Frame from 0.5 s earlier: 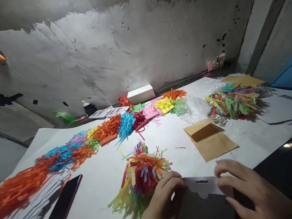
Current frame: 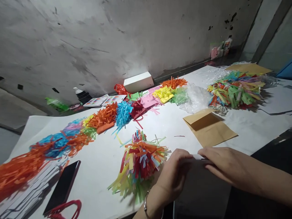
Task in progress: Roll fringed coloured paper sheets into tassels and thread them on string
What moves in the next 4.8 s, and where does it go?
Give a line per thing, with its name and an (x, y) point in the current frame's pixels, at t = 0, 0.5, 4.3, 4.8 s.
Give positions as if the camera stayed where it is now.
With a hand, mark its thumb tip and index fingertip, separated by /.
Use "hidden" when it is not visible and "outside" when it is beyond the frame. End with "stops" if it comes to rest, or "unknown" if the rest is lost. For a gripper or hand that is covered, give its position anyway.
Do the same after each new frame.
white cardboard packaging sleeve: (202, 190) (200, 189) hidden (204, 159)
brown paper envelope: (210, 128) (210, 128) (194, 137) (193, 141)
left hand: (187, 167)/(193, 159) (188, 164)/(195, 156) (187, 147)/(196, 154) (183, 143)/(187, 147)
right hand: (208, 163)/(200, 163) (209, 160)/(207, 164) (197, 143)/(192, 147) (212, 131)/(215, 137)

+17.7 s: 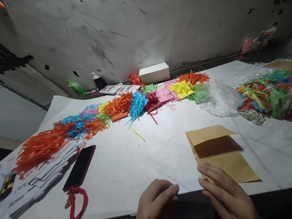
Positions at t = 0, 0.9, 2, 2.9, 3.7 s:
white cardboard packaging sleeve: (194, 206) (162, 163) (148, 160) (180, 144) (181, 144)
brown paper envelope: (220, 155) (220, 155) (220, 155) (209, 142) (206, 145)
left hand: (169, 194)/(178, 187) (150, 138)/(152, 140) (135, 138)/(135, 148) (193, 133)/(190, 136) (185, 126)/(181, 119)
right hand: (206, 195)/(197, 184) (151, 179)/(148, 153) (213, 138)/(206, 136) (222, 131)/(212, 127) (217, 128)/(213, 123)

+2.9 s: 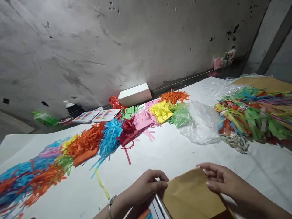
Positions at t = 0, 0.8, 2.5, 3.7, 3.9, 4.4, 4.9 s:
white cardboard packaging sleeve: (153, 211) (155, 211) outside outside outside outside outside
brown paper envelope: (194, 196) (193, 192) (203, 206) (195, 198) (191, 198) stops
left hand: (170, 186)/(169, 187) (159, 177)/(158, 159) outside (167, 191)/(174, 180) (162, 186)/(167, 187) outside outside
right hand: (204, 181)/(195, 168) (199, 175)/(197, 157) (198, 207)/(199, 218) (199, 218)/outside outside unknown

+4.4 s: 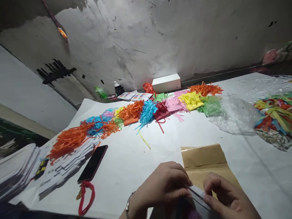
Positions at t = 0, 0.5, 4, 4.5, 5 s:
white cardboard packaging sleeve: (189, 206) (187, 208) (112, 95) stops
clear plastic bag: (234, 114) (234, 114) (234, 114) (236, 113) (238, 111)
left hand: (195, 194)/(195, 191) (182, 190)/(188, 191) unknown

